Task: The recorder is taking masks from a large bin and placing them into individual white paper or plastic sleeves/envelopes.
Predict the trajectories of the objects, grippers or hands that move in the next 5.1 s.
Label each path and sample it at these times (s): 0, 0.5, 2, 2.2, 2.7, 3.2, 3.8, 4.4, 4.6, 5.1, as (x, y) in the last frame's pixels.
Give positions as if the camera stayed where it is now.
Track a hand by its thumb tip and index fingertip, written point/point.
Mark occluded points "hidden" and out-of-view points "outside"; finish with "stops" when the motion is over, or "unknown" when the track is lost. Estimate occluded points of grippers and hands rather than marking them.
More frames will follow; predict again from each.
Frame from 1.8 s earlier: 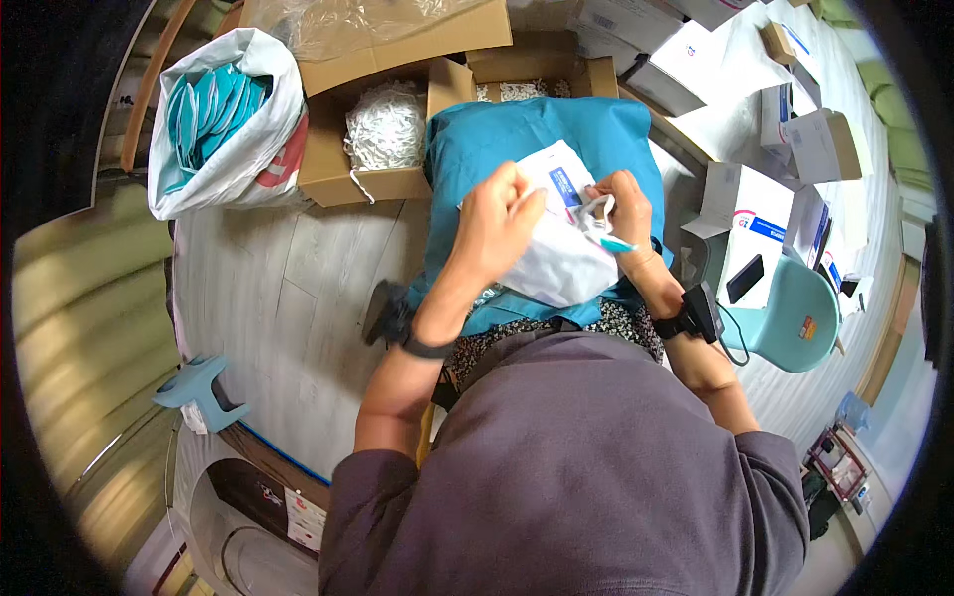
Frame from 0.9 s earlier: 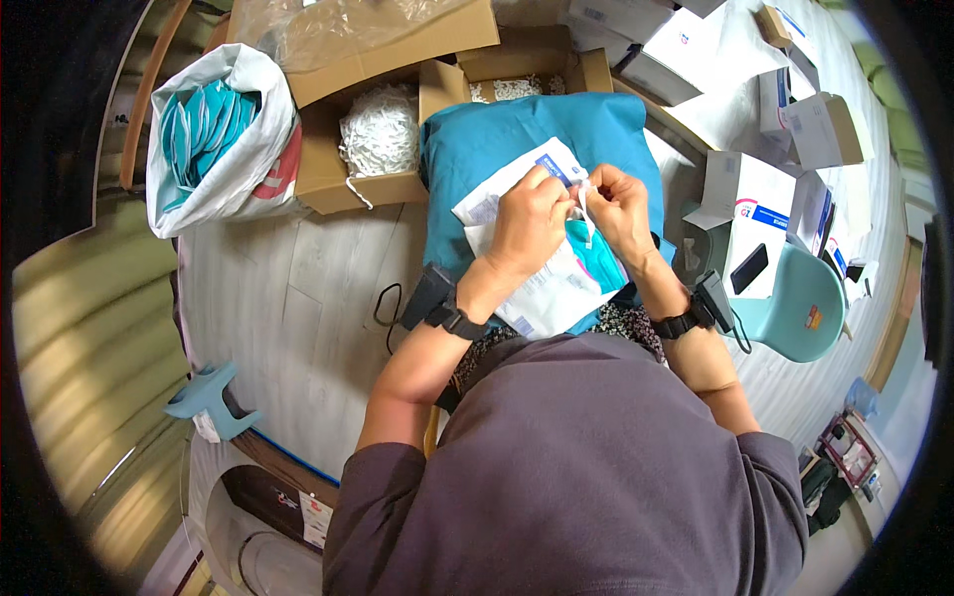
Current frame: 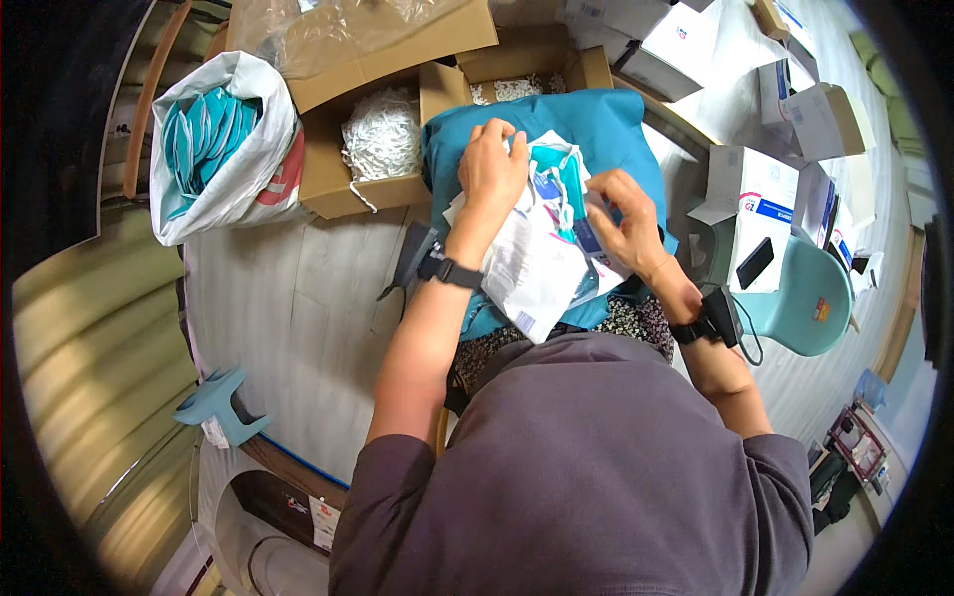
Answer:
white printed mask sleeves: (531, 268) (530, 282) (539, 264) (541, 260) (522, 262) (521, 257) (523, 230) (640, 149) (664, 149) (577, 254)
teal folded mask with white straps: (558, 179) (599, 209) (615, 196) (619, 196) (601, 196) (587, 201) stops
left hand: (521, 136)/(510, 140) (550, 187)/(543, 172) (484, 139)/(502, 155) (503, 224)/(500, 173) (473, 223)/(479, 217) (479, 222)/(491, 226) (486, 224)/(501, 232) (497, 220)/(514, 228) (501, 229)/(520, 237) (515, 223)/(534, 231)
right hand: (591, 207)/(593, 190) (586, 142)/(591, 141) (623, 166)/(621, 147) (613, 225)/(619, 175) (617, 203)/(613, 168) (582, 293)/(548, 267) (579, 259)/(551, 223) (699, 176)/(682, 162) (754, 177)/(737, 157) (600, 300)/(589, 263)

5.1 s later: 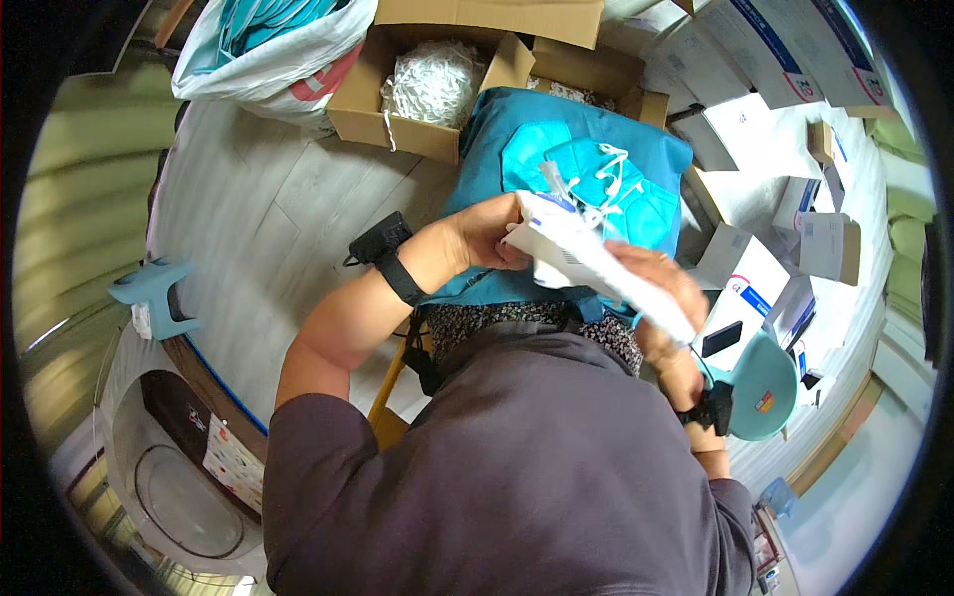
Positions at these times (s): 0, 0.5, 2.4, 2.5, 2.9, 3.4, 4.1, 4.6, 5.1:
white printed mask sleeves: (596, 261) (726, 235) hidden hidden hidden hidden hidden hidden hidden
teal folded mask with white straps: (589, 171) (589, 171) (623, 161) (631, 155) (659, 126) (654, 125) (703, 161) (593, 182) (617, 264)
left hand: (546, 210)/(561, 224) (532, 220)/(521, 244) (514, 165)/(508, 145) (511, 159)/(505, 138) (621, 149)/(609, 127) (640, 192)/(627, 178) (534, 135)/(545, 183) (636, 207)/(635, 236) (629, 251)/(630, 252)
right hand: (624, 305)/(627, 268) (762, 248)/(761, 238) (667, 185)/(674, 182) (680, 183)/(686, 182) (718, 172)/(716, 169) (714, 170)/(709, 168) (721, 191)/(713, 189) (667, 200)/(667, 166) (636, 232)/(640, 242)

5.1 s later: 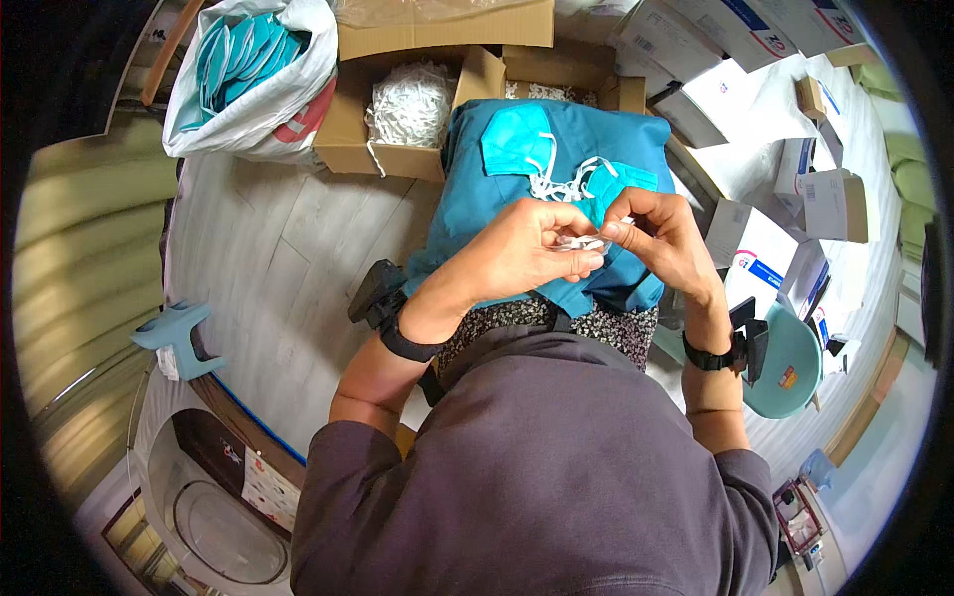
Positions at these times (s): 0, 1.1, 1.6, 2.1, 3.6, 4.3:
teal folded mask with white straps: (593, 261) (642, 265) (599, 268) (585, 251) (564, 208) (564, 208)
teal folded mask with white straps: (619, 189) (619, 189) (619, 189) (619, 189) (663, 168) (659, 169)
left hand: (598, 247)/(603, 247) (534, 275)/(516, 307) (559, 224)/(581, 250) (527, 225)/(537, 228) (621, 177)/(617, 174) (626, 274)/(612, 277)
right hand: (604, 227)/(613, 235) (731, 209)/(745, 238) (612, 240)/(634, 254) (636, 227)/(639, 220) (702, 128)/(698, 117) (695, 128)/(689, 118)

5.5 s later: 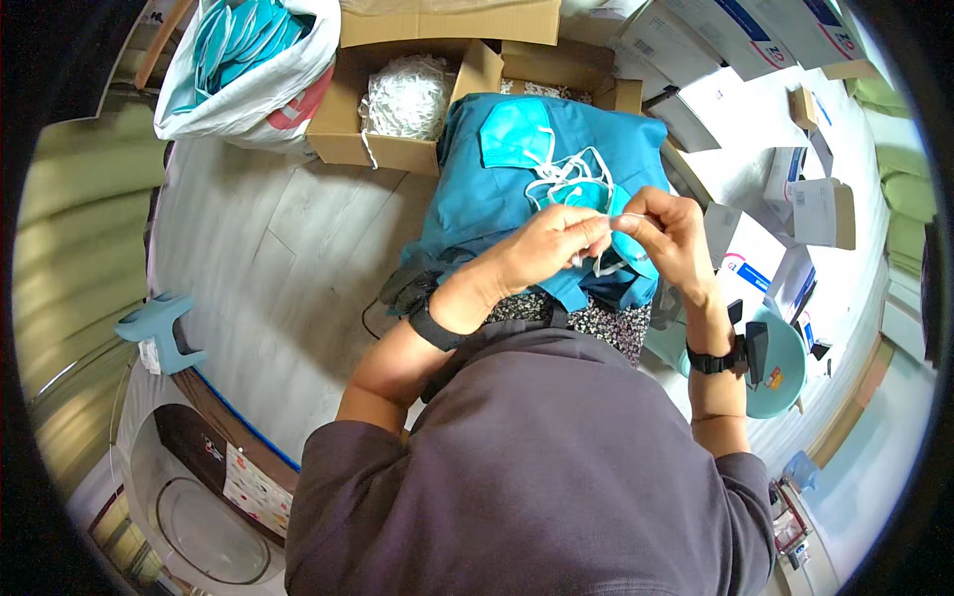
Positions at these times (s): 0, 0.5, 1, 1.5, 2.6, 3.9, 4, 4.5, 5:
teal folded mask with white straps: (629, 250) (669, 266) (623, 255) (606, 213) stops
teal folded mask with white straps: (516, 133) (516, 133) (516, 133) (516, 133) (593, 99) (603, 92) (618, 86) (605, 123) (580, 200)
left hand: (608, 222)/(596, 257) (538, 253)/(511, 285) (561, 212)/(589, 233) (475, 193)/(496, 202) (542, 136)/(532, 123) (594, 160)/(591, 163) (595, 182)/(595, 190) (468, 161)/(541, 178) (577, 190)/(584, 224)
right hand: (617, 219)/(626, 228) (732, 192)/(732, 207) (631, 203)/(630, 215) (580, 153)/(588, 152) (653, 112)/(654, 111) (657, 105)/(659, 109) (675, 103)/(675, 105) (653, 136)/(653, 143) (595, 174)/(575, 157)

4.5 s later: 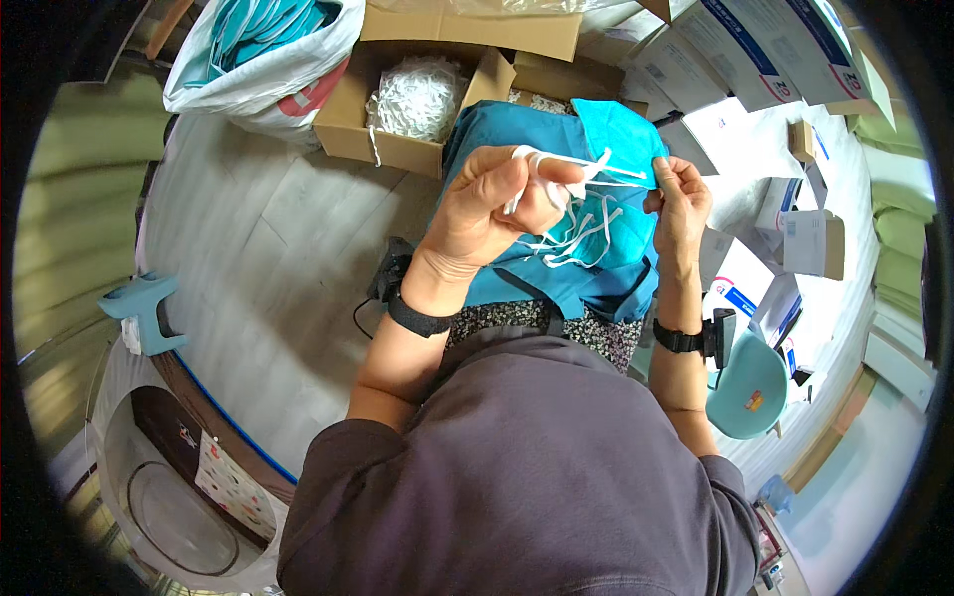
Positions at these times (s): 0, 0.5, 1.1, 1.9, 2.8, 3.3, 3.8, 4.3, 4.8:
teal folded mask with white straps: (622, 142) (592, 212) (604, 237) (620, 276) (609, 203) (621, 198) (620, 209) (627, 162) (610, 186)
left hand: (498, 163)/(565, 187) (587, 203)/(591, 237) (601, 270)/(584, 301) (599, 261)/(571, 296) (548, 197)/(568, 210) (566, 72)/(557, 107) (580, 201)/(568, 203) (603, 181)/(588, 168) (599, 197)/(592, 178)
right hand: (661, 159)/(659, 165) (606, 189)/(587, 172) (602, 289)/(605, 263) (692, 216)/(680, 228) (625, 208)/(617, 224) (586, 238)/(582, 252) (557, 290)/(565, 294) (597, 211)/(621, 196) (631, 183)/(635, 183)

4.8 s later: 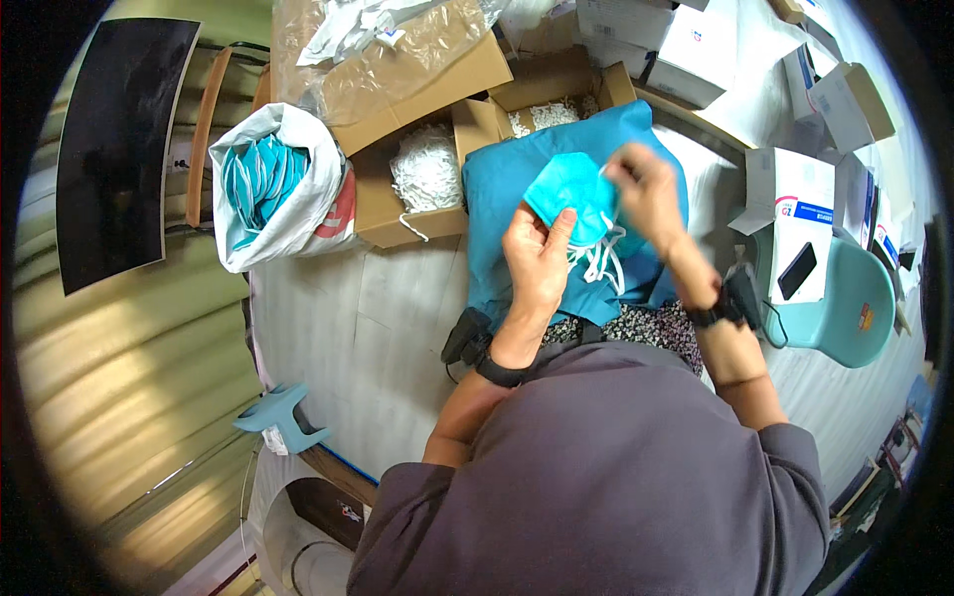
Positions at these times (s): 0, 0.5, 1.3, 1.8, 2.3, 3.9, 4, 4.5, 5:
teal folded mask with white straps: (626, 231) (626, 231) (626, 231) (626, 231) (626, 231) (626, 231) (626, 231) (613, 190) (571, 184)
teal folded mask with white straps: (571, 197) (532, 191) (543, 200) (560, 199) (552, 212) (245, 186) stops
white elastic mask strap: hidden (574, 249) (574, 256) (584, 247) (654, 146) (659, 161) (663, 161) (671, 172) (618, 196)
left hand: (572, 209)/(562, 192) (555, 206)/(538, 193) (541, 216)/(551, 211) (573, 247)/(555, 258) (542, 235)/(550, 250) (575, 226)/(567, 217) (590, 233)/(581, 221) (599, 217)/(599, 201) (536, 188)/(546, 181)
right hand: (613, 169)/(616, 167) (573, 212)/(581, 207) (568, 225)/(574, 222) (566, 225)/(577, 222) (651, 144)/(659, 149) (693, 149)/(680, 149) (698, 147)/(684, 146) (706, 149)/(693, 152) (602, 201)/(610, 202)

